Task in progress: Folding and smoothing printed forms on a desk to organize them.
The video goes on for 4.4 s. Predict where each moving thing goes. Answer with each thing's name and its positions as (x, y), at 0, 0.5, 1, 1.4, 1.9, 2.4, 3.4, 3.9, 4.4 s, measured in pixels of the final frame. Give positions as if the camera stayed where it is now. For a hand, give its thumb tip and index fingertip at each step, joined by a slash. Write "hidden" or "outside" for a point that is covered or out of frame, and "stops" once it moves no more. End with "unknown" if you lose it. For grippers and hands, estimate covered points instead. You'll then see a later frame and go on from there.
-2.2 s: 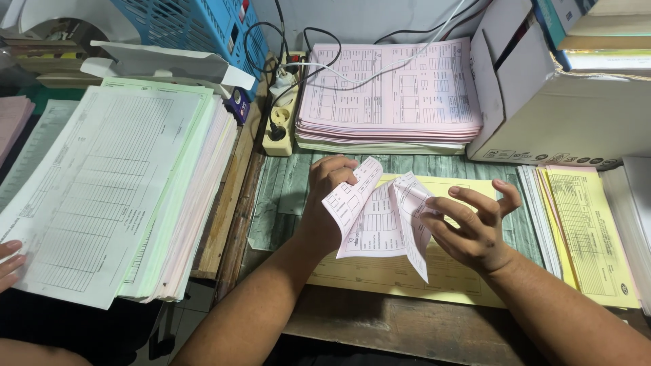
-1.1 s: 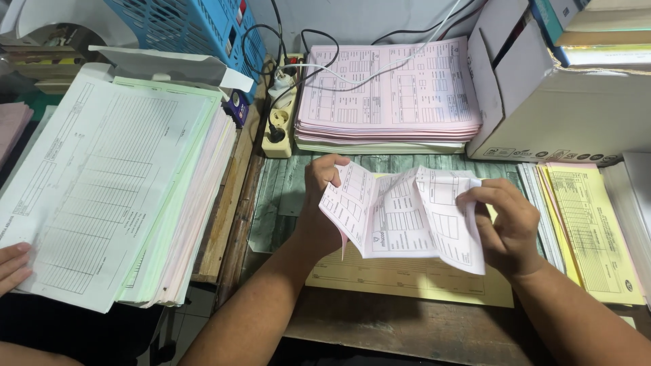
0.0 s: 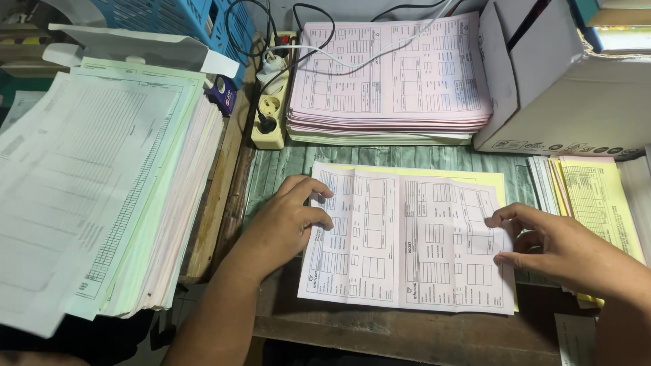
left hand: (304, 226)/(327, 229) (306, 221)/(329, 225) (312, 219)/(333, 222) (322, 215)/(342, 215) (398, 280)/(403, 213) (390, 278)/(394, 207) (398, 266)/(363, 192) (407, 261)/(393, 194) (394, 242)/(359, 182)
right hand: (498, 263)/(487, 233) (498, 256)/(489, 225) (502, 248)/(494, 222) (492, 237)/(496, 210) (412, 260)/(412, 200) (410, 262)/(410, 202) (417, 244)/(441, 192) (403, 242)/(411, 192) (415, 233)/(443, 186)

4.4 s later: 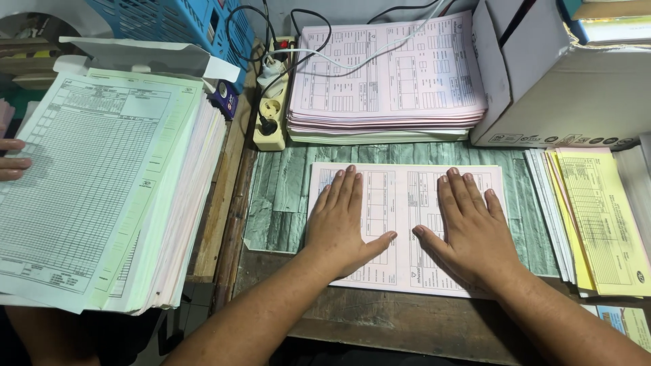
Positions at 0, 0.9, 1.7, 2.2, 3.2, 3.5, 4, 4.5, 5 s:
pink printed form: (403, 226) (402, 226) (402, 225) (407, 270) stops
yellow printed form: (602, 220) (602, 220) (602, 220) (583, 182) (410, 220) (415, 211) (421, 180) (415, 178) (419, 187)
left hand: (394, 236)/(358, 178) (396, 238)/(362, 181) (403, 242)/(368, 183) (384, 221)/(363, 167) (396, 235)/(389, 225) (393, 228)/(389, 214) (361, 196)/(352, 181) (334, 187)/(328, 166) (321, 173)/(322, 174)
right hand: (415, 227)/(441, 181) (413, 228)/(433, 184) (404, 236)/(425, 186) (554, 198)/(585, 190) (431, 250)/(428, 239) (451, 207)/(418, 189) (477, 211)/(458, 222) (499, 197)/(489, 160) (511, 173)/(511, 153)

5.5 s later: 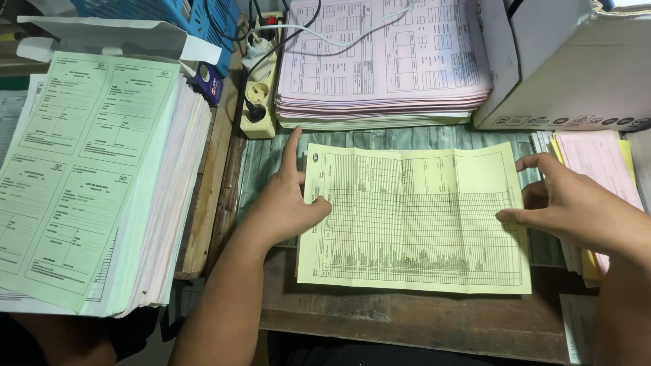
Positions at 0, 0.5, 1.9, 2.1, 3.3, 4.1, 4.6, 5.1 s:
left hand: (325, 198)/(296, 125) (322, 199)/(298, 128) (366, 232)/(388, 190) (377, 237)/(386, 189) (380, 241)/(389, 180) (398, 250)/(374, 171) (381, 221)/(323, 159) (412, 255)/(385, 179)
right hand: (502, 216)/(518, 171) (491, 219)/(512, 169) (405, 239)/(408, 174) (406, 239)/(407, 175) (396, 238)/(410, 171) (400, 230)/(421, 169) (420, 216)/(455, 162) (396, 228)/(408, 176)

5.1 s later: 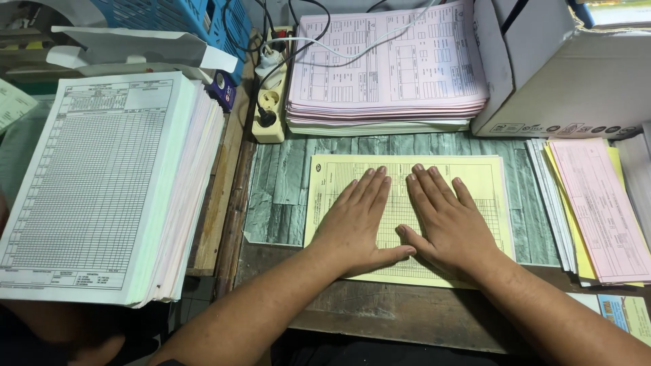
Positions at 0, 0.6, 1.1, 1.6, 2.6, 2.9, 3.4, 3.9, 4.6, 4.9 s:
left hand: (415, 253)/(388, 181) (405, 232)/(379, 165) (386, 221)/(353, 168) (402, 242)/(387, 179) (398, 240)/(379, 174) (371, 204)/(320, 160) (404, 245)/(382, 176) (351, 187)/(315, 143) (354, 194)/(323, 147) (340, 188)/(296, 125)
right hand: (398, 229)/(409, 179) (419, 216)/(429, 167) (416, 220)/(436, 175) (414, 236)/(419, 180) (401, 224)/(424, 172) (437, 209)/(469, 168) (404, 226)/(420, 171) (465, 185)/(482, 139) (477, 193)/(479, 179) (487, 204)/(488, 188)

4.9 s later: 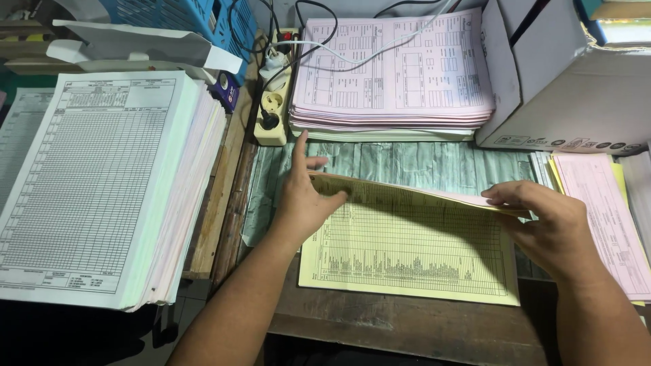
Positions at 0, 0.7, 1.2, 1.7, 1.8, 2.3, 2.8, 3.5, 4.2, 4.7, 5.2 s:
yellow printed form: (407, 236) (417, 197) (448, 167) (439, 158) (441, 159) (435, 175) (404, 221) (404, 221) (406, 227) stops
thin stack of yellow and pink forms: (407, 232) (417, 197) (447, 163) (439, 158) (441, 159) (435, 175) (404, 223) (404, 223) (406, 227) stops
left hand: (343, 196)/(300, 130) (335, 174)/(331, 158) (343, 181)/(316, 152) (334, 179)/(329, 163) (340, 183)/(327, 159) (325, 171)/(323, 171) (326, 196)/(299, 164) (331, 182)/(293, 171) (341, 201)/(316, 176) (343, 206)/(316, 168) (345, 205)/(321, 161)
right hand: (491, 217)/(493, 201) (506, 188)/(503, 163) (538, 190)/(564, 171) (541, 202)/(567, 167) (534, 202)/(569, 156) (544, 191)/(560, 173) (504, 210)/(535, 172) (502, 205)/(531, 168) (477, 229)/(506, 175) (475, 230)/(498, 177) (475, 229)/(495, 181)

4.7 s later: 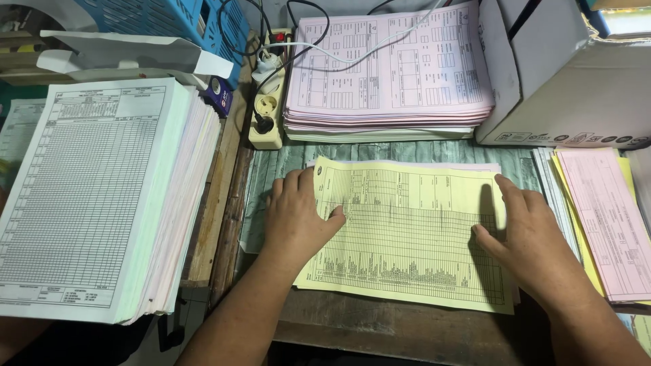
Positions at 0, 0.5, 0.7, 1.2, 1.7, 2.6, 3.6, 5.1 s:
yellow printed form: (407, 230) (406, 231) (404, 231) (410, 228) (409, 224) (432, 156) (441, 151) (422, 194)
thin stack of yellow and pink forms: (407, 230) (406, 231) (404, 231) (410, 228) (409, 224) (432, 156) (441, 151) (422, 194)
left hand: (340, 209)/(312, 171) (342, 208)/(316, 164) (344, 208)/(319, 160) (339, 199)/(289, 147) (348, 206)/(345, 179) (322, 185)/(314, 166) (323, 186)/(319, 159) (328, 180)/(319, 156)
right hand: (476, 231)/(499, 176) (476, 230)/(495, 180) (475, 229)/(493, 180) (480, 224)/(499, 177) (486, 213)/(517, 161) (513, 188)/(534, 156) (521, 191)/(553, 158) (515, 200)/(521, 175)

